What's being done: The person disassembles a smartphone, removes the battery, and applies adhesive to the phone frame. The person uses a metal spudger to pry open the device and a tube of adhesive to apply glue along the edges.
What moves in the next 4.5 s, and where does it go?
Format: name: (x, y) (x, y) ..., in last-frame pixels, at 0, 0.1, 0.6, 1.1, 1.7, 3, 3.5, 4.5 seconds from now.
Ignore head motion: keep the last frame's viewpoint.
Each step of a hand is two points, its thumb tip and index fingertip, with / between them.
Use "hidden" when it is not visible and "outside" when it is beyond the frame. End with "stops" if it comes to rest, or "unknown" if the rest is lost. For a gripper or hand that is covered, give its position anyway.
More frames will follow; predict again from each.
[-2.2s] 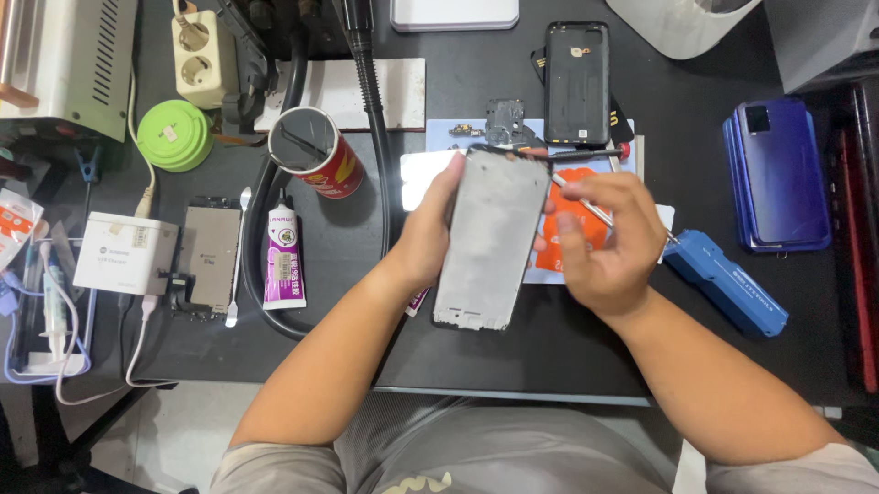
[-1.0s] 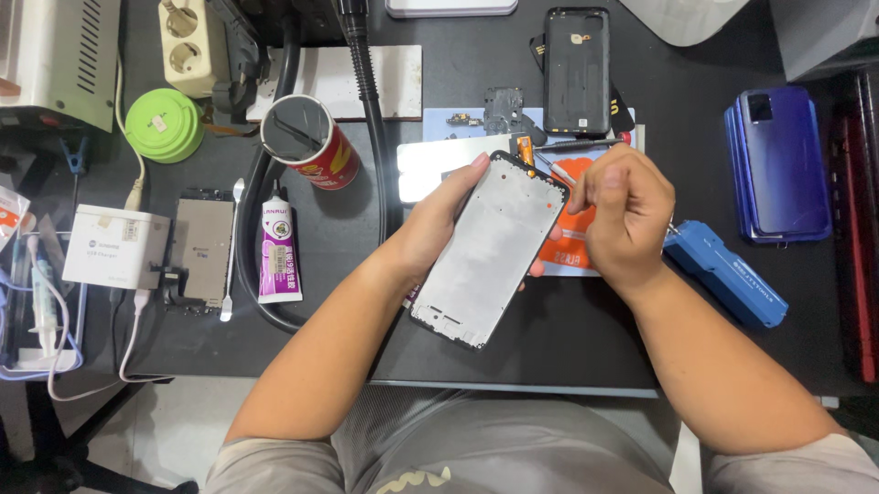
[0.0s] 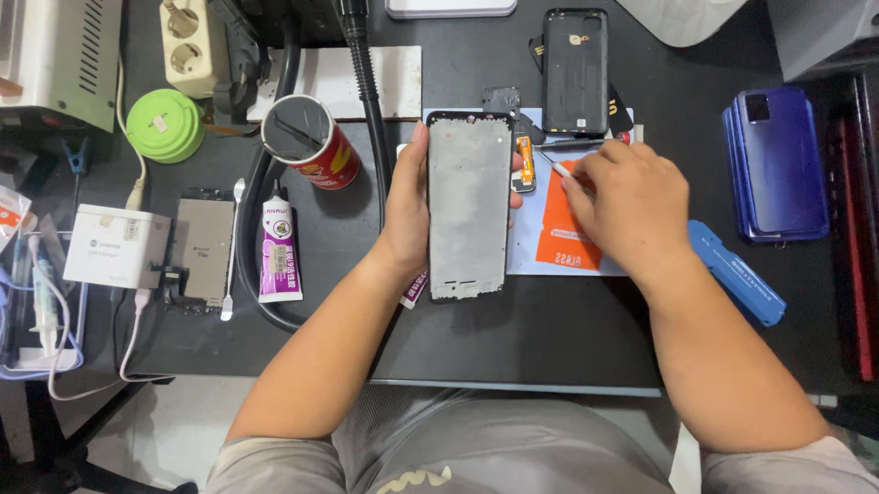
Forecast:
smartphone frame with grey metal plate: (470, 206) (466, 204) (456, 197) (442, 185) (361, 166) (492, 247) (498, 252) (498, 252)
white and purple adhesive tube: (413, 290) (413, 290) (413, 290) (413, 290) (460, 255) (568, 174) (536, 192) (527, 195)
small white tube cap: hidden hidden hidden hidden (411, 268) (567, 91) (503, 150) (489, 173)
left hand: (414, 125)/(504, 140) (410, 123)/(501, 138) (394, 120)/(489, 125) (369, 117)/(473, 117) (270, 103)/(368, 60) (557, 276)/(546, 207) (504, 162)/(514, 145) (487, 156)/(482, 185)
right hand: (564, 181)/(582, 176) (563, 189)/(588, 176) (616, 161)/(632, 160) (568, 175)/(593, 164) (490, 258)/(475, 228) (590, 169)/(584, 129) (543, 196)/(561, 160) (546, 205)/(550, 170)

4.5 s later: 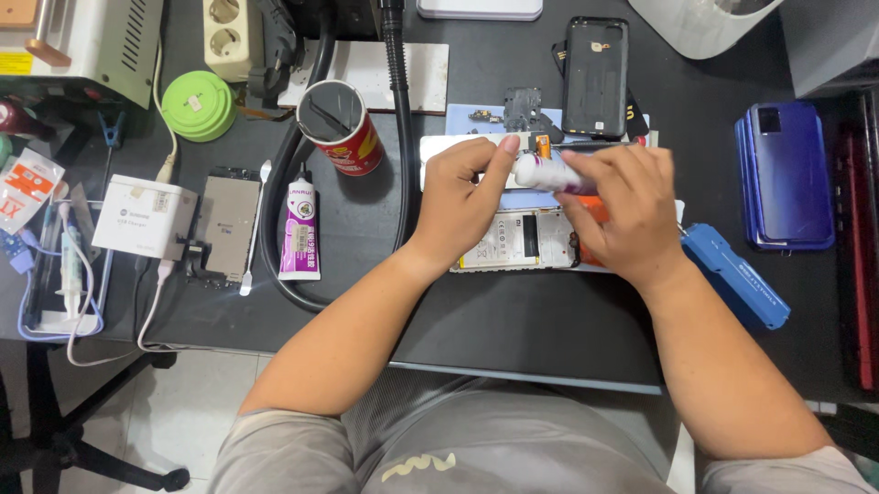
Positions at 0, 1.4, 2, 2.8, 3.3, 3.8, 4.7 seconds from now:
white and purple adhesive tube: (556, 176) (581, 173) (580, 183) (580, 186) (581, 187) (589, 183) (631, 157)
left hand: (512, 144)/(503, 174) (504, 147)/(546, 152) (509, 158)/(527, 170) (513, 159)/(533, 164) (516, 161)/(536, 164) (526, 165)/(531, 172) (553, 203)/(539, 140)
right hand: (562, 198)/(571, 162) (575, 195)/(588, 162) (575, 203)/(592, 166) (578, 203)/(594, 165) (580, 205)/(593, 167) (599, 200)/(610, 167) (620, 178)/(668, 150)

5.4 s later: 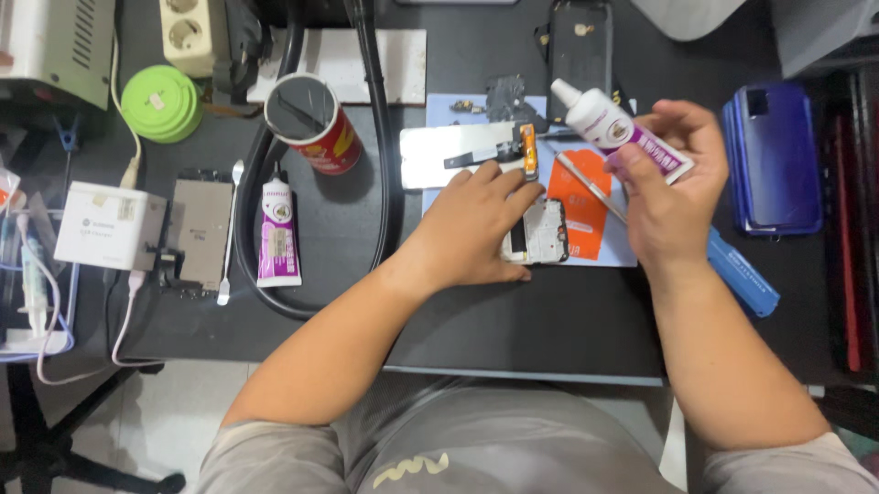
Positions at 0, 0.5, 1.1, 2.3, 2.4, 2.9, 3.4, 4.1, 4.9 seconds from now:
smartphone frame with grey metal plate: (519, 233) (491, 208) (478, 194) (468, 189) (472, 191) (469, 187) (455, 181) (495, 218) (479, 193)
white and purple adhesive tube: (625, 134) (638, 124) (576, 158) (572, 160) (571, 160) (572, 159) (578, 158) (624, 131) (636, 120)
left hand: (523, 273)/(539, 185) (503, 189)/(533, 151) (457, 154)/(531, 120) (440, 144)/(519, 103) (447, 147)/(524, 104) (442, 143)/(524, 100) (415, 140)/(501, 95) (512, 166)/(547, 180) (447, 118)/(533, 123)
right hand: (625, 149)/(657, 116) (644, 133)/(669, 107) (581, 166)/(590, 146) (564, 177)/(590, 149) (563, 177)/(587, 152) (565, 177)/(591, 157) (575, 176)/(602, 165) (618, 149)/(646, 135) (637, 141)/(657, 119)

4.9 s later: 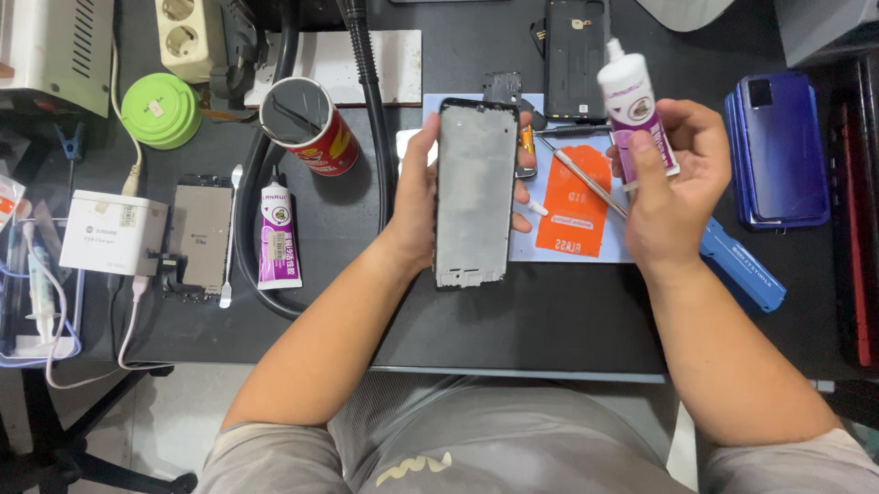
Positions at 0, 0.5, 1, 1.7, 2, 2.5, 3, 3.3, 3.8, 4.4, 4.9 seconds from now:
smartphone frame with grey metal plate: (475, 193) (479, 208) (512, 243) (507, 243) (504, 226) (483, 192) (481, 186) (484, 188) (494, 192) (505, 203) (494, 199)
white and purple adhesive tube: (636, 115) (659, 117) (648, 139) (642, 158) (642, 148) (608, 155) (567, 175) (545, 196) (551, 191) (560, 190) (575, 182)
left hand: (442, 119)/(530, 121) (430, 120)/(539, 126) (508, 164)/(572, 202) (506, 163)/(569, 208) (492, 148)/(558, 183) (441, 122)/(522, 118) (435, 137)/(487, 103) (436, 138)/(490, 104) (443, 142)/(511, 115) (453, 145)/(536, 136) (440, 128)/(527, 138)
right hand: (637, 136)/(658, 113) (636, 139)/(652, 106) (585, 163)/(627, 125) (568, 178)/(620, 139) (590, 161)/(631, 134) (585, 173)/(610, 129) (553, 201)/(584, 154) (536, 215)/(562, 172) (543, 211)/(576, 173) (550, 203)/(580, 169) (561, 198)/(590, 169)

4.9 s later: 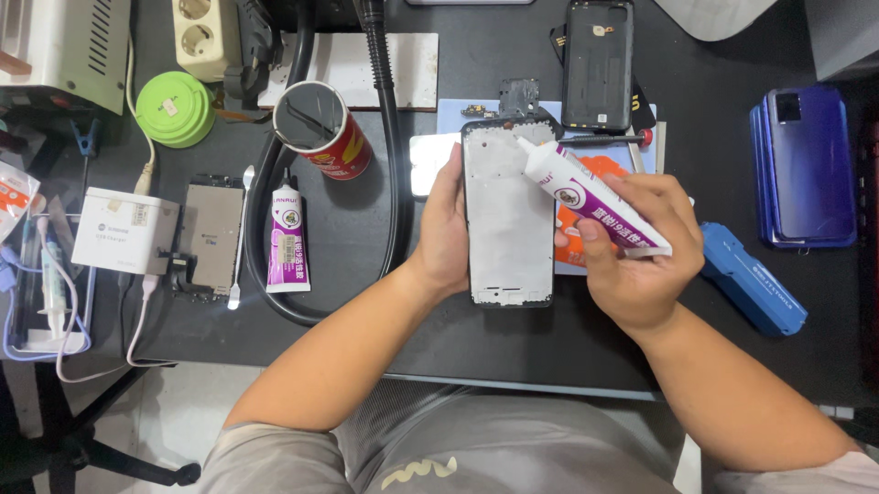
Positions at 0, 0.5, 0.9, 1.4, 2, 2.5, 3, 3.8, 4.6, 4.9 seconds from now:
white and purple adhesive tube: (593, 200) (583, 212) (583, 212) (581, 213) (581, 211) (582, 211) (582, 211) (581, 212) (574, 214) (570, 215)
left hand: (456, 141)/(545, 153) (467, 152)/(536, 126) (459, 154)/(532, 130) (460, 154)/(536, 124) (464, 156)/(537, 128) (466, 155)/(537, 133) stops
right hand: (579, 216)/(610, 187) (569, 224)/(604, 194) (568, 227)/(606, 190) (567, 227)/(604, 194) (568, 227)/(606, 193) (570, 227)/(605, 194) (572, 225)/(605, 194) (571, 226)/(603, 196) (564, 222)/(592, 190) (560, 223)/(591, 191)

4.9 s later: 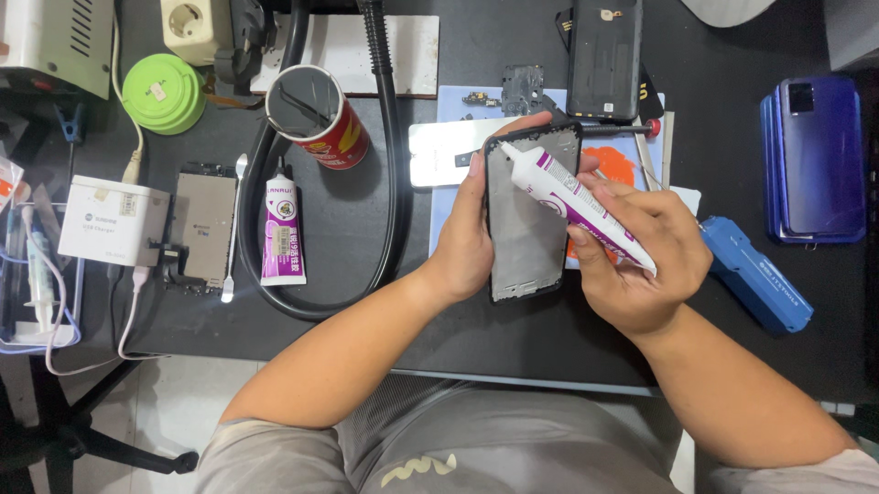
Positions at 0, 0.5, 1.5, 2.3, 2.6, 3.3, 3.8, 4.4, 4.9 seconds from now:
white and purple adhesive tube: (578, 209) (573, 208) (570, 209) (565, 214) (564, 216) (564, 218) (560, 225) (559, 228) (559, 233)
left hand: (473, 148)/(546, 126) (475, 148)/(546, 121) (479, 141)/(552, 111) (470, 141)/(543, 111) (468, 139)/(542, 108) (471, 140)/(542, 105) (465, 134)/(536, 98) stops
right hand: (567, 217)/(600, 184) (562, 219)/(595, 183) (566, 219)/(591, 185) (560, 223)/(585, 190) (558, 225)/(581, 192) (557, 227)/(580, 195) (554, 234)/(574, 203) (551, 238)/(575, 208) (551, 242)/(572, 212)

